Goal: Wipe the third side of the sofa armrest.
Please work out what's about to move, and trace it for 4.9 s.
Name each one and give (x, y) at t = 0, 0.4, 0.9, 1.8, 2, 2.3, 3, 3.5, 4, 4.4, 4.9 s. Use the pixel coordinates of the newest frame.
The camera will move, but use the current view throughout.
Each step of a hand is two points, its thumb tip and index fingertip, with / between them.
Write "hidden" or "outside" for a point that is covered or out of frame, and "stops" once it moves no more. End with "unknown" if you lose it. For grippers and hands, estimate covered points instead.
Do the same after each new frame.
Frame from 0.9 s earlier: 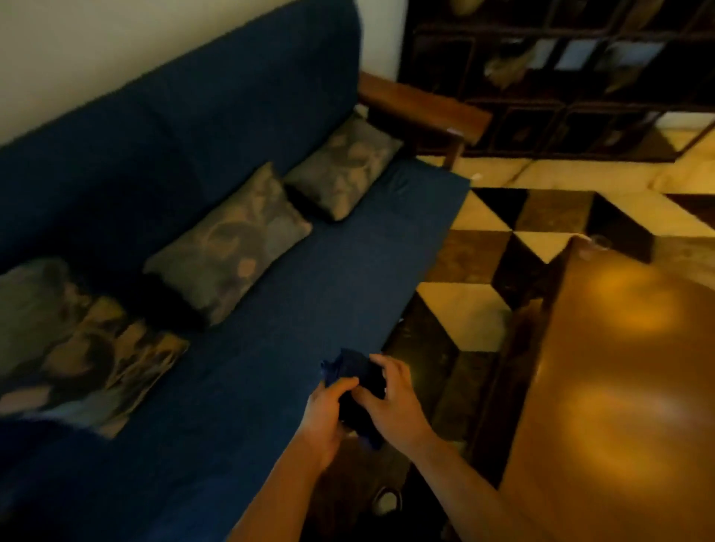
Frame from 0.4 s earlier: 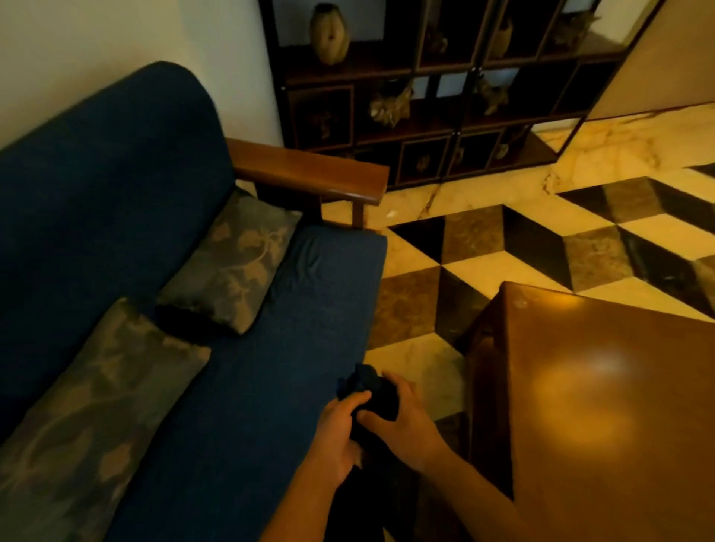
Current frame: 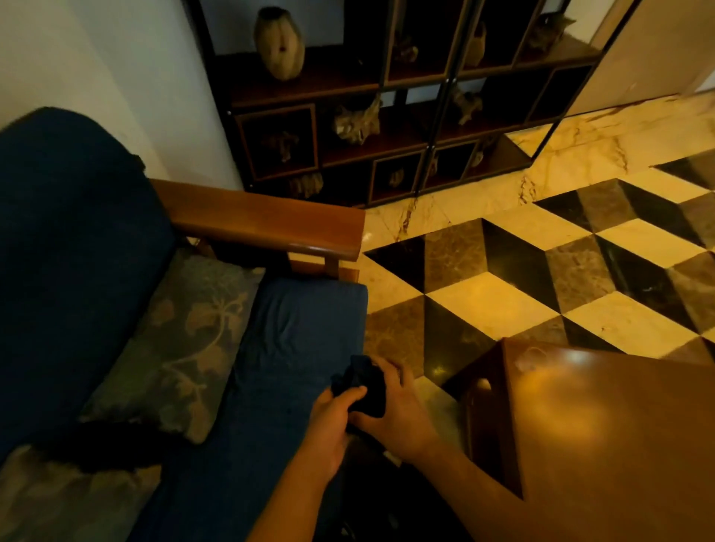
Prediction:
dark blue cloth: (363, 386) (358, 266) (352, 236) (197, 190) (152, 182) (126, 180) (165, 188) (306, 205) (347, 228) (217, 211) (186, 205)
left hand: (365, 391)/(362, 376) (361, 266)/(357, 264) (337, 235)/(340, 234) (178, 199)/(180, 207) (177, 202)/(182, 211) (174, 195)/(183, 210) (171, 201)/(178, 209) (225, 199)/(222, 210) (267, 216)/(264, 226) (178, 216)/(180, 220) (180, 230)/(190, 237)
right hand: (346, 415)/(372, 356) (358, 276)/(358, 258) (353, 233)/(351, 222) (183, 201)/(176, 193) (153, 192)/(144, 184) (124, 184)/(120, 179) (169, 190)/(159, 188) (309, 208)/(302, 201) (332, 249)/(322, 238) (207, 233)/(191, 223) (180, 232)/(167, 225)

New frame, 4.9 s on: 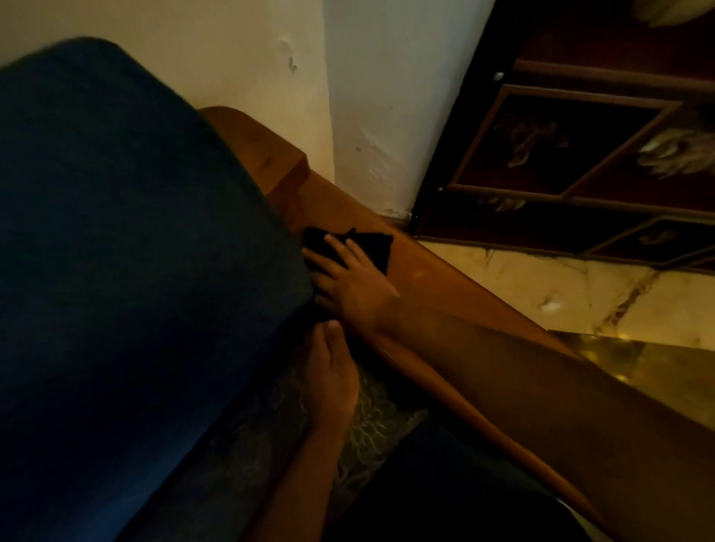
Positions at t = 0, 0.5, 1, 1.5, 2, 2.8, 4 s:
dark blue cloth: (352, 253) (595, 474) outside outside outside hidden hidden
left hand: (329, 326)/(338, 327) (503, 435)/(506, 469) outside outside outside unknown
right hand: (326, 306)/(309, 277) (573, 513)/(551, 478) outside outside unknown

